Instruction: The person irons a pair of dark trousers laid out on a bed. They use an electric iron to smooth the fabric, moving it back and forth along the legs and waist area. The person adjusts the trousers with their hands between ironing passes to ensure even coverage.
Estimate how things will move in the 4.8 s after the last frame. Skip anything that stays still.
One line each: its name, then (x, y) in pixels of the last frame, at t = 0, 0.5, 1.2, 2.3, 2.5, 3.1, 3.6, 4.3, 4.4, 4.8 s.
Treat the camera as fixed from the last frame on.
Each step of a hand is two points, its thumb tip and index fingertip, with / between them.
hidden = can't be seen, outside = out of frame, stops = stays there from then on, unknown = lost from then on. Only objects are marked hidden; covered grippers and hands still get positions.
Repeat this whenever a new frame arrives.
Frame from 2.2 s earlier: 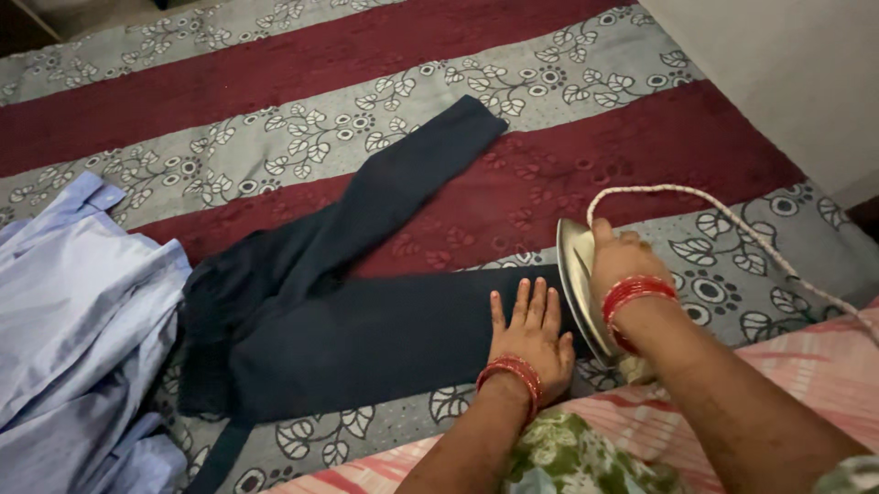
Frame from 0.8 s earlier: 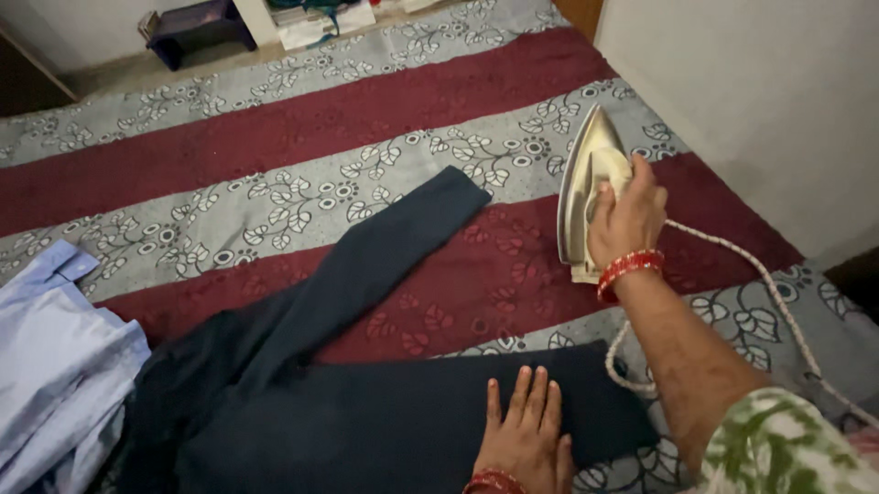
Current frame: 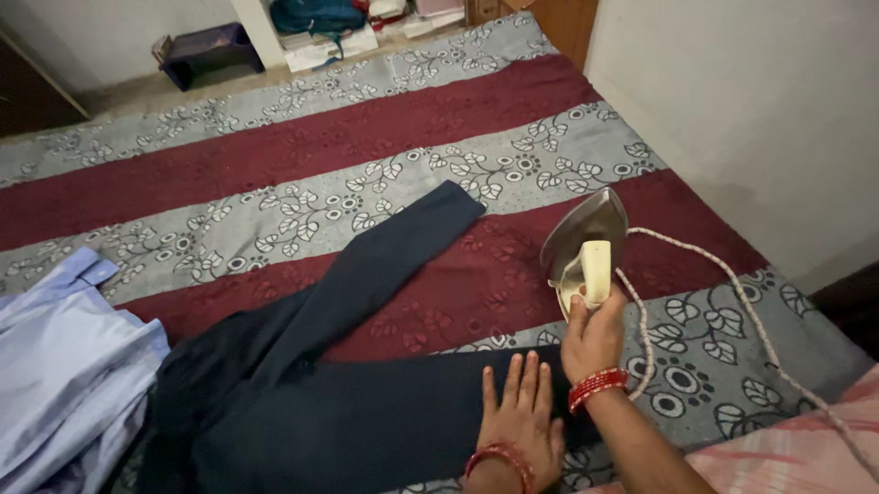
cream and steel electric iron: (585, 257) (581, 301) stops
left hand: (559, 423)/(538, 364) (567, 418)/(560, 342) outside/(505, 412) outside outside outside/(239, 453) (257, 493)/(244, 433) outside/(309, 482) outside/(319, 482) outside/(338, 486)
right hand: (577, 298)/(603, 280) (580, 352)/(615, 302) (534, 452)/(556, 386) outside/(377, 456) outside/(347, 454) outside/(290, 426) (263, 481)/(263, 414) outside/(306, 477) outside/(311, 478) outside/(323, 481)

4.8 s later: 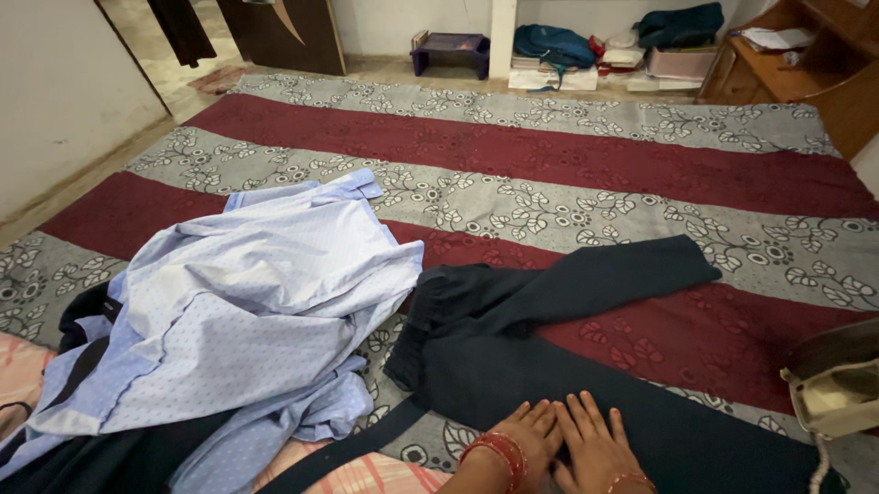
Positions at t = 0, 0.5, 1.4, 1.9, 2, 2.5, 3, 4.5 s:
dark navy trousers: (522, 336) (522, 336) (519, 347) (520, 383) (517, 395) (514, 428) (516, 425) (521, 405)
left hand: (547, 475)/(562, 417) (533, 434)/(539, 399) (482, 462)/(500, 404) (480, 472)/(489, 437) (481, 489)/(488, 454) outside outside/(546, 449) (578, 414)/(566, 388)
right hand: (559, 467)/(563, 405) (602, 456)/(588, 406) outside/(651, 445) outside/(664, 476) outside outside outside/(635, 472) (584, 438)/(590, 392)

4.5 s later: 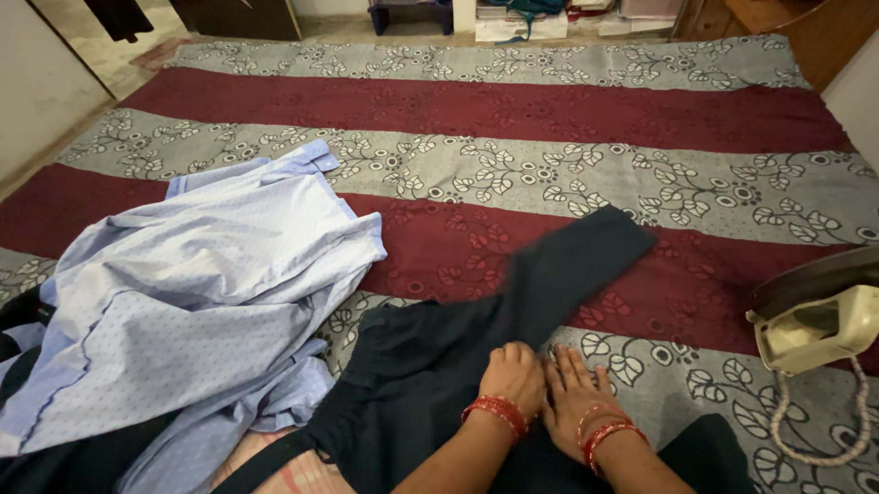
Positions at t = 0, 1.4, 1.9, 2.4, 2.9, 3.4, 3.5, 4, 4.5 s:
dark navy trousers: (488, 376) (479, 391) (480, 390) (484, 386) (508, 403) (513, 409) (511, 407) (502, 401) (476, 362)
left hand: (542, 381)/(529, 356) (468, 368)/(460, 337) (471, 368)/(470, 348) (451, 353)/(454, 337) (495, 408)/(504, 404) (448, 332)/(456, 324) (431, 312)/(437, 301) (409, 297)/(405, 295) (431, 283)/(438, 269)
right hand: (545, 405)/(552, 358) (570, 362)/(579, 304) (599, 315)/(593, 297) (675, 328)/(657, 304) (695, 396)/(674, 371) (700, 404)/(686, 391) (704, 376)/(690, 362) (686, 356)/(690, 340) (655, 349)/(669, 305)

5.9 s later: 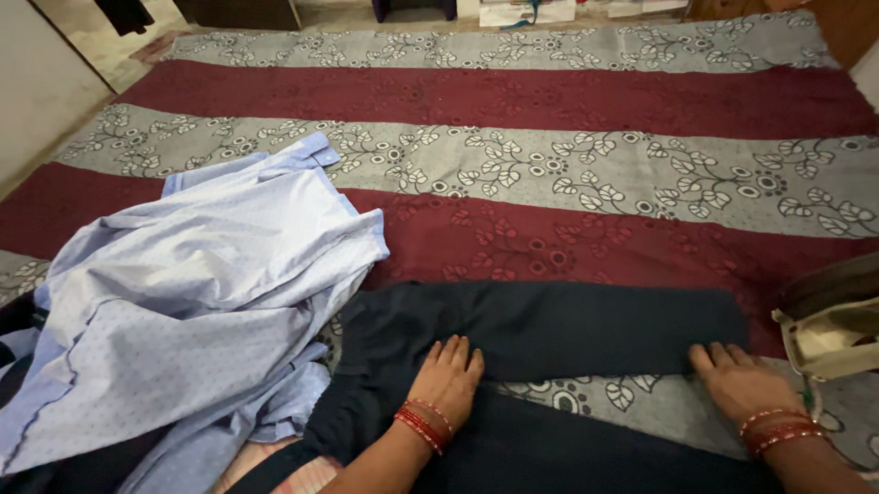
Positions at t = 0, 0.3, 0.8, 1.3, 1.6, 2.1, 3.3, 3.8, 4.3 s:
dark navy trousers: (481, 376) (490, 380) (496, 389) (489, 386) (494, 374) (500, 375) (494, 382) (494, 382) (481, 382)
left hand: (470, 375)/(476, 348) (476, 386)/(484, 356) (420, 315)/(418, 289) (385, 289)/(362, 277) (383, 261)/(360, 251) (515, 477)/(522, 460) (486, 405)/(478, 398) (477, 392)/(469, 389) (596, 380)/(589, 339)
right hand: (726, 382)/(702, 351) (752, 399)/(737, 374) (669, 372)/(665, 355) (602, 372)/(612, 334) (591, 375)/(610, 333) (592, 375)/(611, 332) (593, 377)/(612, 334) stops

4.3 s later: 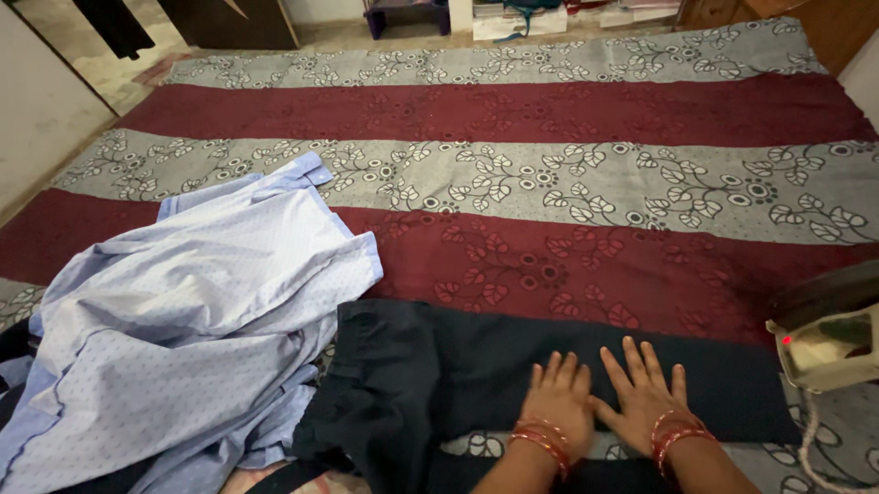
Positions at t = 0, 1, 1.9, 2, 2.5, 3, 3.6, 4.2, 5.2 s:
left hand: (591, 399)/(582, 356) (575, 391)/(559, 339) (572, 376)/(556, 325) (572, 375)/(556, 324) (571, 378)/(554, 328) (570, 376)/(554, 325) (568, 372)/(553, 325) (521, 364)/(487, 323) (490, 372)/(457, 332)
right hand: (587, 402)/(605, 350) (585, 390)/(604, 343) (633, 375)/(663, 330) (662, 376)/(702, 332) (674, 385)/(733, 340) (603, 364)/(627, 318) (601, 359)/(632, 322) (559, 364)/(588, 327) (513, 361)/(534, 319)

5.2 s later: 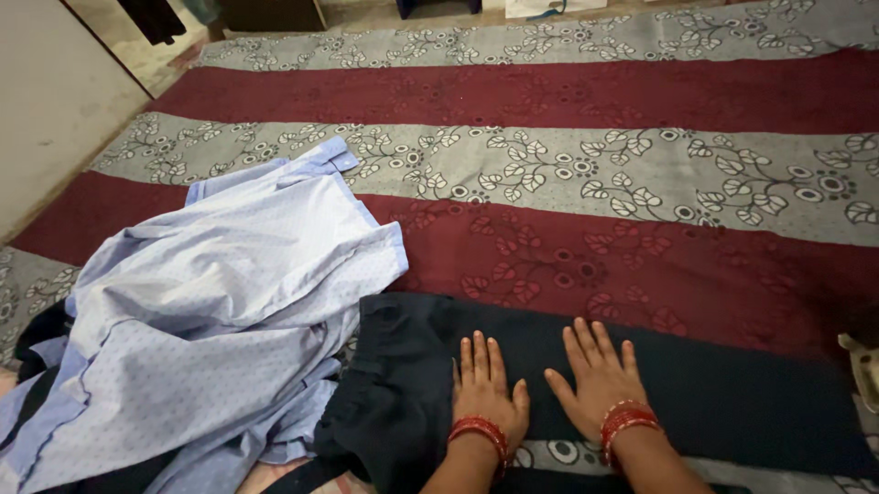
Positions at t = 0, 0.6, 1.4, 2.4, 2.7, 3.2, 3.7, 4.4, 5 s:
left hand: (522, 383)/(487, 339) (473, 376)/(476, 364) (394, 376)/(400, 362) (517, 388)/(503, 367) (456, 354)/(435, 318) (494, 357)/(491, 325) (513, 353)/(467, 315) (536, 386)/(496, 349) (434, 365)/(390, 347)
right hand: (547, 373)/(570, 328) (529, 387)/(540, 345) (527, 388)/(540, 347) (525, 391)/(537, 348) (521, 393)/(534, 348) (524, 386)/(533, 341) (533, 385)/(543, 339) (534, 404)/(536, 343) (531, 389)/(541, 343)

